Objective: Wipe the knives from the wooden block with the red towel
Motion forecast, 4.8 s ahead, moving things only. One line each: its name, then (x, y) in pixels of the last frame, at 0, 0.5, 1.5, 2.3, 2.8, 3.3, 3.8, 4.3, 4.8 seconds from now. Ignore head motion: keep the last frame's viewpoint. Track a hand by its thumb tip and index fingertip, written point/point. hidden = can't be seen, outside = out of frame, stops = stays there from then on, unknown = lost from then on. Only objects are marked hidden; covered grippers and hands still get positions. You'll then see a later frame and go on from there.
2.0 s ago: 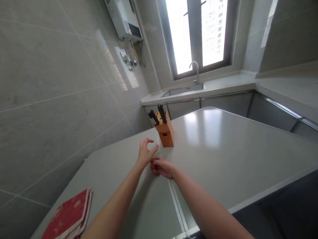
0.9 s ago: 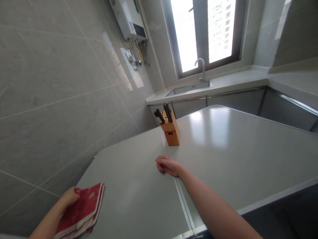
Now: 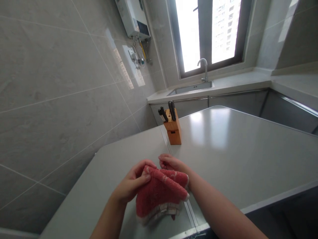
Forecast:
red towel with beige border: (161, 193) (162, 176) (155, 174) (158, 170) stops
black-handled kitchen knife: (161, 114) (161, 114) (161, 114) (161, 114) (161, 114) (161, 114) (161, 114) (153, 109) (127, 108)
left hand: (150, 176)/(153, 168) (150, 160)/(151, 157) (146, 159)/(144, 153) (151, 154)/(148, 150) (163, 121)/(160, 113) (163, 117)/(162, 115) (163, 116)/(162, 115) (151, 103)/(149, 102) (120, 104)/(118, 103)
right hand: (159, 158)/(163, 163) (162, 149)/(159, 159) (165, 156)/(164, 156) (169, 153)/(166, 155) (168, 159)/(164, 161) stops

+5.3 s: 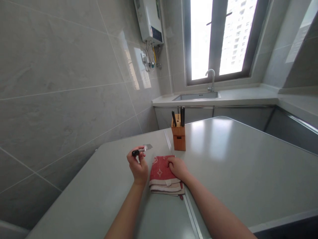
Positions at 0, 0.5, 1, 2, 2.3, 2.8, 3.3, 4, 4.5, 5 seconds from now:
black-handled kitchen knife: (143, 149) (155, 160) (161, 159) (164, 154) (160, 153) (148, 149) (147, 147) (151, 148) (164, 152) (165, 153)
left hand: (142, 153)/(138, 150) (156, 170)/(156, 164) (159, 170)/(157, 165) (162, 169)/(161, 172) (159, 166)/(162, 165) (150, 162)/(151, 165) (149, 161)/(150, 164) (151, 162)/(151, 166) (158, 166)/(158, 170) (160, 167)/(159, 171)
right hand: (172, 164)/(168, 166) (173, 160)/(167, 159) (164, 161)/(163, 162) (163, 163)/(164, 162) (162, 162)/(160, 159) (171, 160)/(174, 153) (170, 158)/(170, 158) (167, 159)/(169, 159) (175, 149)/(170, 153) (167, 159)/(168, 154)

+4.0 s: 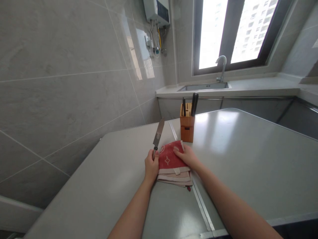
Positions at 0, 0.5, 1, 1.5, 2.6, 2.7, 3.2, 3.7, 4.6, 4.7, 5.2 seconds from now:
black-handled kitchen knife: (158, 138) (171, 143) (172, 143) (177, 144) (180, 145) (180, 145) (180, 145) (179, 146) (173, 148) stops
left hand: (157, 152)/(158, 156) (165, 156)/(164, 160) (167, 157)/(166, 161) (168, 160)/(169, 161) (168, 161)/(170, 161) (168, 161)/(170, 161) (167, 161)/(170, 159) (166, 160)/(165, 159) (161, 153)/(159, 153) stops
right hand: (175, 149)/(176, 150) (183, 139)/(177, 143) (175, 149)/(176, 145) (171, 154)/(171, 152) (172, 153)/(171, 150) (172, 153)/(171, 150) (172, 153)/(171, 150) (172, 151)/(170, 147) (174, 149)/(172, 142) (174, 149)/(172, 142) (174, 149)/(174, 147)

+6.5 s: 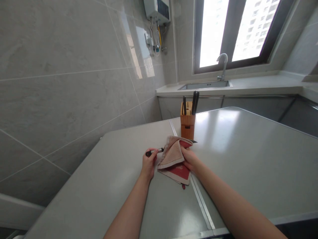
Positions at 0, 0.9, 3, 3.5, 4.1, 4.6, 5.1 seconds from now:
black-handled kitchen knife: (169, 147) (167, 148) (156, 148) (155, 144) (170, 147) (179, 145) (180, 143)
left hand: (157, 151)/(155, 151) (155, 150)/(154, 150) (142, 149)/(143, 154) (143, 149)/(146, 153) (156, 150)/(155, 151) (166, 154)/(164, 153) (163, 151)/(167, 155)
right hand: (177, 144)/(177, 144) (177, 144)/(177, 144) (180, 142)/(180, 142) (178, 143)/(177, 144) (175, 148)/(174, 146) stops

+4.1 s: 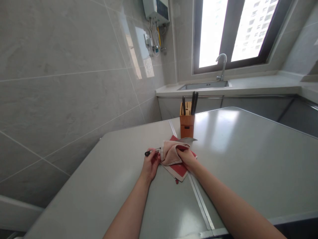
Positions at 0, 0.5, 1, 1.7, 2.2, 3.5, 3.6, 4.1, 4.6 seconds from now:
red towel with beige border: (176, 157) (177, 159) (177, 159) (177, 159) (177, 160) (178, 155) (179, 155) (182, 153) (185, 151)
black-handled kitchen knife: (170, 147) (179, 145) (180, 143) (179, 143) (179, 144) (166, 151) (166, 151) stops
left hand: (155, 150)/(154, 151) (165, 154)/(163, 154) (163, 151)/(166, 156) (167, 155)/(170, 151) (168, 155)/(171, 152) (157, 151)/(156, 159) stops
right hand: (174, 148)/(173, 146) (174, 149)/(173, 146) (173, 150)/(172, 148) (174, 149)/(174, 147) (174, 149)/(174, 146) (180, 142)/(180, 140) (181, 141)/(181, 140) (186, 138)/(186, 136) (189, 137)/(188, 136)

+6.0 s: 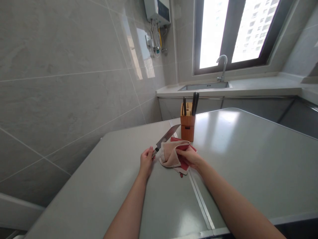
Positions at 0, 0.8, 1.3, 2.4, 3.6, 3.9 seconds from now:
black-handled kitchen knife: (164, 138) (179, 143) (179, 144) (179, 144) (180, 144) (179, 141)
left hand: (152, 147)/(155, 153) (166, 153)/(165, 159) (169, 157)/(167, 158) (168, 156)/(166, 158) (169, 158)/(171, 156) (167, 155)/(169, 156)
right hand: (176, 150)/(175, 145) (171, 155)/(171, 151) (171, 154)/(170, 149) (171, 154)/(171, 149) stops

